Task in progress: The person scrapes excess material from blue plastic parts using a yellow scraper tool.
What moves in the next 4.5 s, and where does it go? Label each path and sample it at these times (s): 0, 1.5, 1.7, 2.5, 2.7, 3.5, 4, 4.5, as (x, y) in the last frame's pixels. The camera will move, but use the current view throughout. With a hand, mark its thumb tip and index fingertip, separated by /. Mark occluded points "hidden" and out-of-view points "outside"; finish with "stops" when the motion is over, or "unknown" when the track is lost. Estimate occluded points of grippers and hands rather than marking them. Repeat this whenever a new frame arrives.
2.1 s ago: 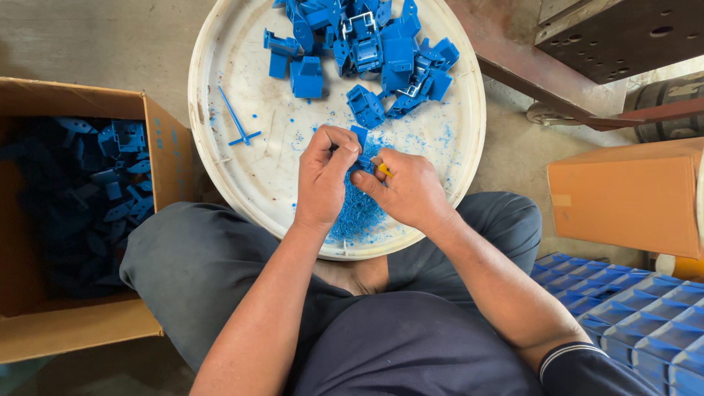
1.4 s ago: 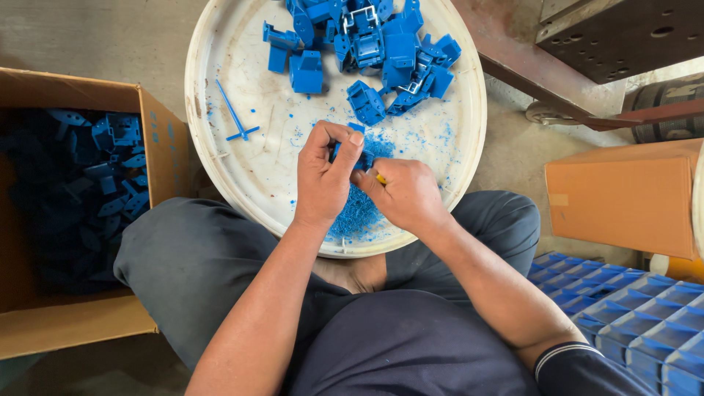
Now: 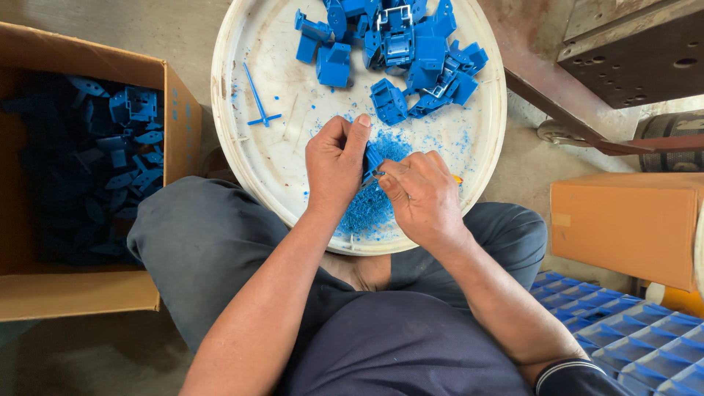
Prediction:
yellow scraper knife: (418, 176) (414, 167) (410, 168) (401, 169) (397, 171) (388, 183) (389, 182) (387, 192)
left hand: (366, 117)/(354, 151) (377, 122)/(378, 143) (378, 123)/(376, 147) (383, 125)/(375, 148) (383, 125)/(375, 149) (378, 123)/(369, 150) stops
right hand: (379, 179)/(381, 167) (391, 178)/(400, 155) (368, 199)/(398, 163) (356, 212)/(395, 171) (357, 212)/(395, 173) (358, 203)/(389, 186) (357, 201)/(390, 184) (356, 203)/(388, 192)

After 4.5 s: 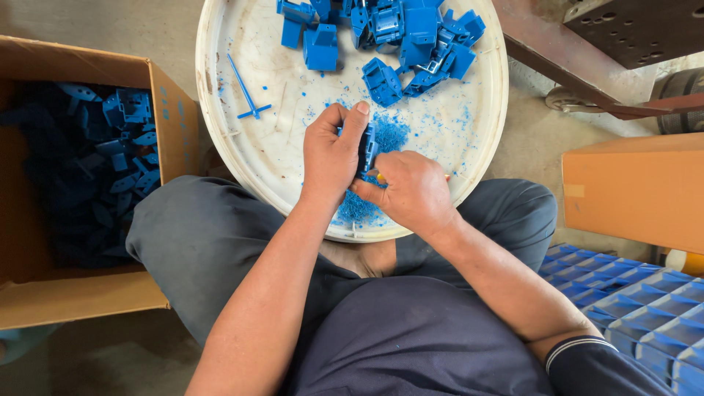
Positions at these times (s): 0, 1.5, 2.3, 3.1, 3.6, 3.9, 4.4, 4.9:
yellow scraper knife: (382, 177) (390, 160) hidden hidden (385, 160) (385, 160) (383, 161) (383, 173)
left hand: (364, 106)/(356, 138) (333, 97)/(344, 122) (351, 100)/(355, 127) (355, 100)/(352, 127) (354, 100)/(352, 128) (356, 101)/(353, 130) (355, 100)/(352, 130) (363, 103)/(357, 128)
right hand: (352, 191)/(383, 177) (362, 162)/(393, 171) (405, 125)/(408, 126) (379, 171)/(387, 171) (354, 180)/(379, 156) (354, 181)/(378, 156) (352, 181)/(378, 159) (354, 186)/(389, 180)

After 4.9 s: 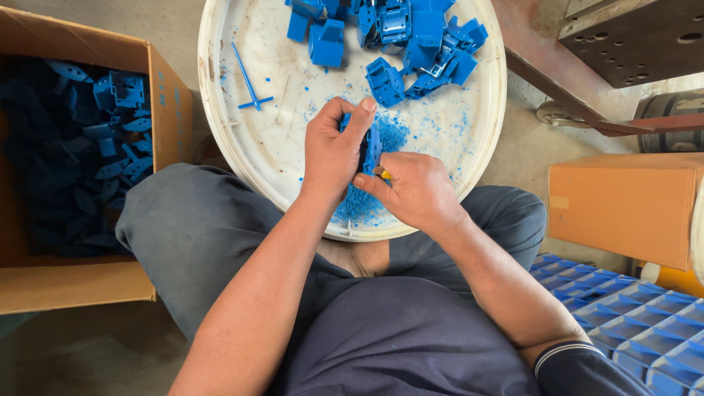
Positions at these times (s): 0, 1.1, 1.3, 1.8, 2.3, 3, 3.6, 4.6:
blue plastic part: (371, 147) (376, 144) (377, 149) (377, 151) (378, 147) (388, 170) (373, 187) (375, 188)
yellow scraper knife: (385, 174) (404, 159) (400, 163) (398, 168) (396, 175) (422, 172) hidden (394, 188)
left hand: (370, 103)/(362, 128) (357, 98)/(359, 131) (362, 101)/(357, 137) (364, 102)/(357, 140) (364, 101)/(356, 138) (389, 140)/(369, 147) (373, 146)/(368, 155) (369, 145)/(359, 152)
right hand: (355, 185)/(390, 181) (371, 179)/(399, 159) (369, 181)/(396, 162) (368, 181)/(396, 170) (371, 179)/(401, 180) (406, 174)/(408, 180) (407, 175)/(392, 187) (366, 223)/(389, 189)

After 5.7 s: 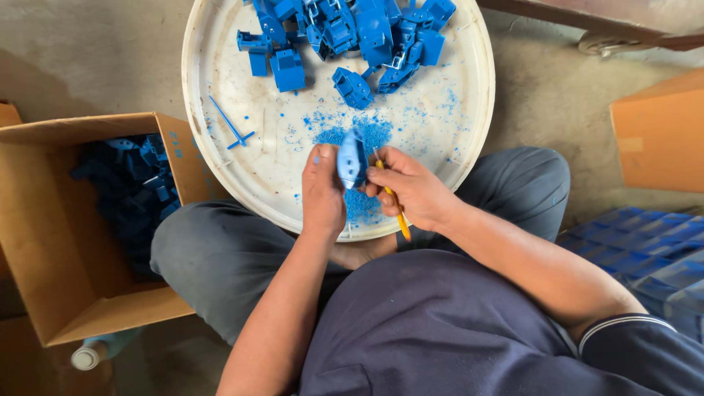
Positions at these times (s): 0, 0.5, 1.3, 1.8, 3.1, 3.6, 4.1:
blue plastic part: (352, 161) (332, 171) (332, 172) (335, 177) (335, 176) (333, 175) (330, 166)
yellow scraper knife: (392, 198) (386, 196) (357, 204) (362, 200) (367, 192) (363, 192) (369, 194)
left hand: (329, 146)/(342, 158) (320, 144)/(315, 149) (320, 148)/(315, 152) (323, 150)/(315, 154) (319, 150)/(314, 154) (317, 151)/(313, 153) (311, 144)/(307, 146)
right hand: (375, 170)/(377, 168) (397, 212)/(379, 204) (366, 219)/(363, 217) (374, 215)/(367, 197) (375, 208)/(374, 194) (371, 211)/(368, 195) (379, 209)/(376, 191)

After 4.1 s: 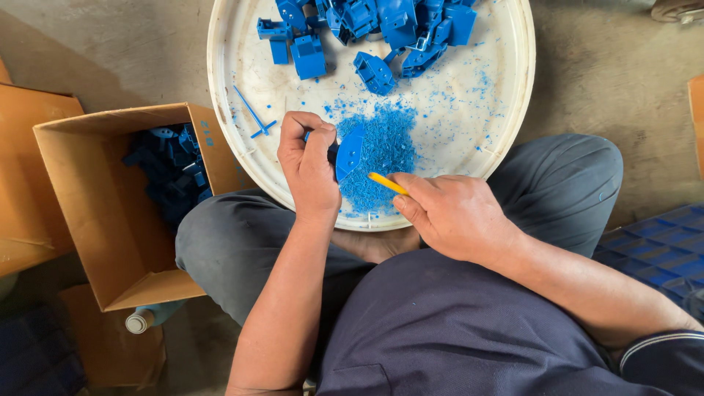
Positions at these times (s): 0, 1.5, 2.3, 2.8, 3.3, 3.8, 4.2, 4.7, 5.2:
blue plastic part: (348, 153) (354, 154) (352, 151) (350, 151) (349, 150) (351, 150) (349, 150) (351, 153) (361, 159)
yellow scraper knife: (389, 184) (389, 179) (393, 173) (372, 166) (371, 165) (372, 162) (370, 161) (387, 173) (392, 180)
left hand: (327, 130)/(323, 132) (346, 132)/(335, 143) (340, 130)/(332, 141) (334, 127)/(327, 142) (331, 127)/(325, 142) (333, 127)/(326, 142) (333, 126)/(325, 142) (333, 129)/(328, 143) (348, 134)/(339, 147)
right hand: (399, 201)/(398, 180) (397, 194)/(382, 170) (399, 191)/(383, 160) (403, 191)/(376, 165) (402, 190)/(371, 168) (408, 186)/(372, 163) (406, 188)/(370, 163) (402, 188)/(386, 161) (403, 192)/(385, 168)

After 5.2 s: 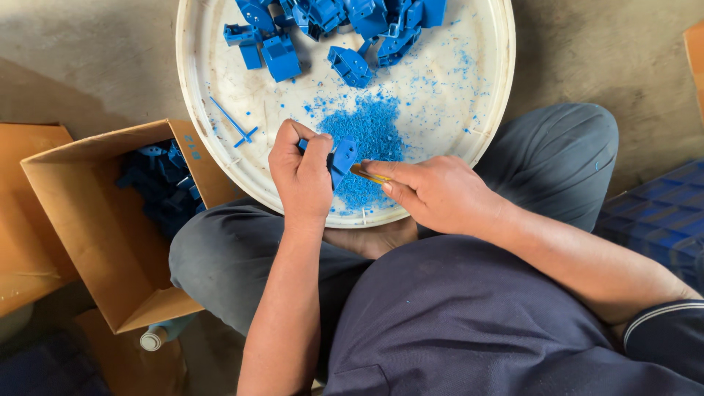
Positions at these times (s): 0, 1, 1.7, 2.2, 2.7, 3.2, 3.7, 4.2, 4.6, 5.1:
blue plastic part: (340, 160) (334, 156) (308, 153) (363, 152) (331, 162) (351, 163) (357, 161) (355, 153) (351, 151) (335, 153)
yellow scraper knife: (374, 177) (367, 173) (367, 170) (396, 118) (398, 156) (381, 175) (380, 170) (380, 159) (376, 157) (370, 146)
left hand: (323, 135)/(316, 149) (315, 131)/(310, 147) (287, 125)/(283, 134) (325, 135)/(346, 122) (367, 193)/(342, 143) (373, 203)/(368, 150) (381, 197)/(374, 151) (393, 177)/(374, 140) (384, 179)/(365, 138) (377, 168)/(341, 133)
right hand: (386, 188)/(365, 165) (382, 190)/(362, 162) (384, 185)/(367, 156) (392, 142)/(397, 155) (400, 167)/(384, 139) (392, 183)/(384, 165) (392, 179)/(388, 160) (397, 170)/(390, 149) (389, 173)/(382, 152) (385, 159)/(373, 141)

